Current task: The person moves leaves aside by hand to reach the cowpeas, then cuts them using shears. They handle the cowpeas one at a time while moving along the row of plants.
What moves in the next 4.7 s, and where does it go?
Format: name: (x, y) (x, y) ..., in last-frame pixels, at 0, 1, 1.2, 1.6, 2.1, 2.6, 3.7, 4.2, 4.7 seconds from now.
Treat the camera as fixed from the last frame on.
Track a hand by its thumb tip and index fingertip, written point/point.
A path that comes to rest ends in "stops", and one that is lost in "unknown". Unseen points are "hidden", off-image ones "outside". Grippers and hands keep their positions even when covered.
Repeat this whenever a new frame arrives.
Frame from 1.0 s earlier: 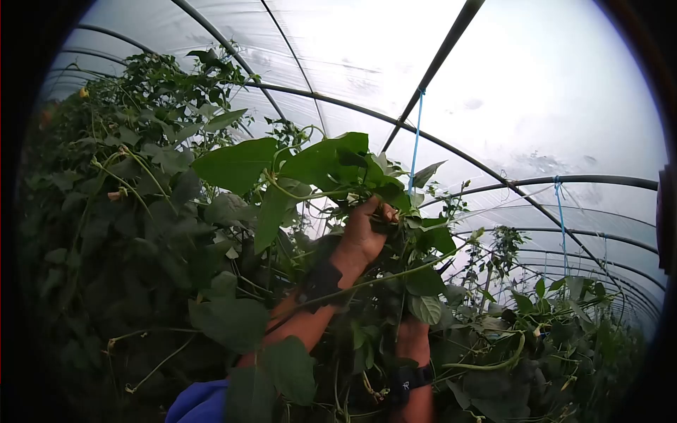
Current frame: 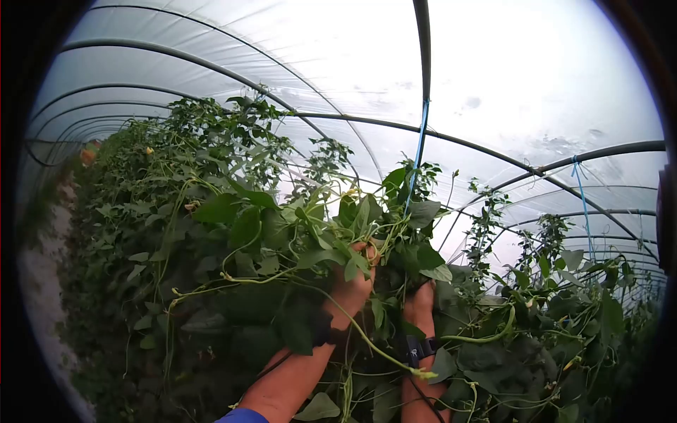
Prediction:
bunch of leafy cowpea vines: (326, 235) (320, 245) (322, 247) (326, 251) (316, 246) (303, 198) (243, 271) (226, 331) (223, 331)
black-handled shears: hidden hidden hidden (389, 279) (395, 286) (406, 279) (386, 271) (368, 281) (365, 267)
left hand: (359, 244)/(366, 243) (376, 259)/(377, 268) (377, 264)/(378, 267) (376, 279)/(380, 262) (359, 245)/(360, 250) (348, 189)/(346, 202) (281, 263)/(276, 275) (256, 325)/(247, 340) (256, 328)/(244, 345)
right hand: (421, 270)/(417, 262) (375, 285)/(379, 292) (376, 291)/(383, 297) (393, 297)/(400, 292) (395, 273)/(394, 280) (412, 264)/(393, 280) (382, 258)/(375, 270) (362, 267)/(358, 279) (359, 253)/(354, 268)

